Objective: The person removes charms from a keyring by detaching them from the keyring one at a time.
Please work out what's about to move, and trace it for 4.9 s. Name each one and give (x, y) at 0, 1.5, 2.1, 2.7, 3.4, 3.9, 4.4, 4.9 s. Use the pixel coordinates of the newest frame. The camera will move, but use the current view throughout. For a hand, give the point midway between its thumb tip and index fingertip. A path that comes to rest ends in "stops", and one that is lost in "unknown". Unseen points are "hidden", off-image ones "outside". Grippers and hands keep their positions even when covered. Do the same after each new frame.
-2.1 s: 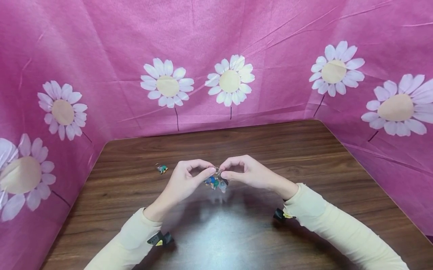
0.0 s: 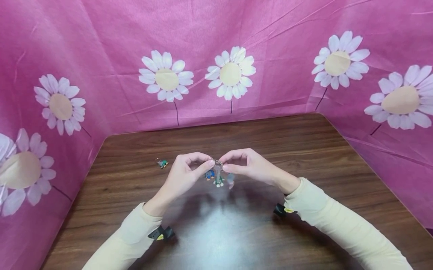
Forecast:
left hand: (218, 164) (219, 166) (221, 174) (221, 166) stops

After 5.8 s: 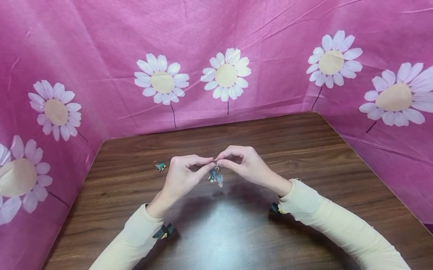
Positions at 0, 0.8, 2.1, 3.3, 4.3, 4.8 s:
keyring with key and charms: (216, 172) (218, 171) (216, 175) (215, 182) (215, 174) (213, 171)
blue charm: (212, 175) (213, 176) (210, 182) (210, 188) (210, 179) (209, 176)
left hand: (218, 163) (218, 165) (216, 172) (215, 177) (214, 167) (211, 164)
right hand: (221, 163) (221, 163) (219, 168) (218, 173) (220, 168) (219, 164)

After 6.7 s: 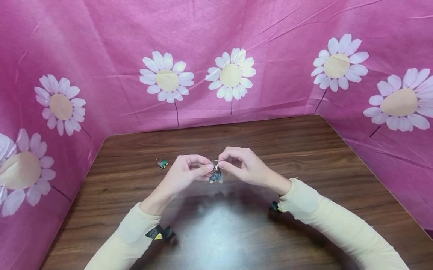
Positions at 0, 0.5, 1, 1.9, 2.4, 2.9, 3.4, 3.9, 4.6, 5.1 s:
keyring with key and charms: (216, 173) (216, 179) (214, 173) (220, 178) (219, 174) (221, 174) (220, 178) (216, 182) (223, 167) (238, 160)
blue charm: (212, 178) (211, 183) (207, 179) (213, 181) (212, 180) (212, 178) (215, 179) (215, 184) (191, 179) (154, 183)
left hand: (217, 169) (216, 172) (214, 167) (219, 171) (217, 167) (218, 168) (218, 169) (218, 167) (186, 165) (151, 171)
right hand: (224, 167) (222, 172) (220, 170) (224, 170) (224, 168) (226, 166) (227, 171) (223, 174) (232, 159) (241, 152)

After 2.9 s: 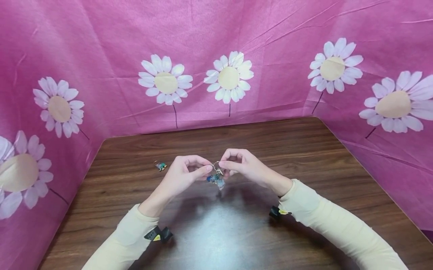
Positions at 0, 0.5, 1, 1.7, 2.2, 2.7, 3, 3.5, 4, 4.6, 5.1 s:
keyring with key and charms: (219, 175) (219, 179) (215, 183) (221, 168) (236, 162) (231, 167) (231, 166) (230, 168) (228, 164) (226, 169) (223, 172)
blue charm: (210, 178) (213, 179) (213, 184) (189, 180) (153, 184) (145, 181) stops
left hand: (216, 169) (217, 170) (216, 168) (185, 166) (149, 172) (139, 174) (139, 178) (139, 178) (152, 166) (226, 170) (221, 168)
right hand: (224, 167) (225, 172) (222, 175) (230, 160) (239, 153) (236, 156) (236, 155) (236, 157) (233, 157) (229, 159) (227, 165)

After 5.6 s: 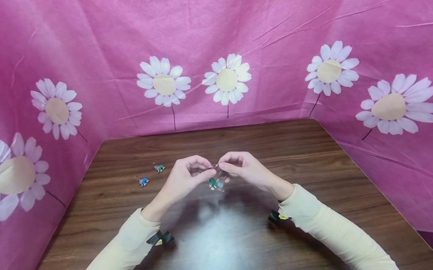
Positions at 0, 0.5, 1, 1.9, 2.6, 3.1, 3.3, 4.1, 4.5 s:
left hand: (218, 172) (221, 175) (219, 176) (215, 181) (218, 175) (218, 171) (218, 173) (216, 167) (216, 167)

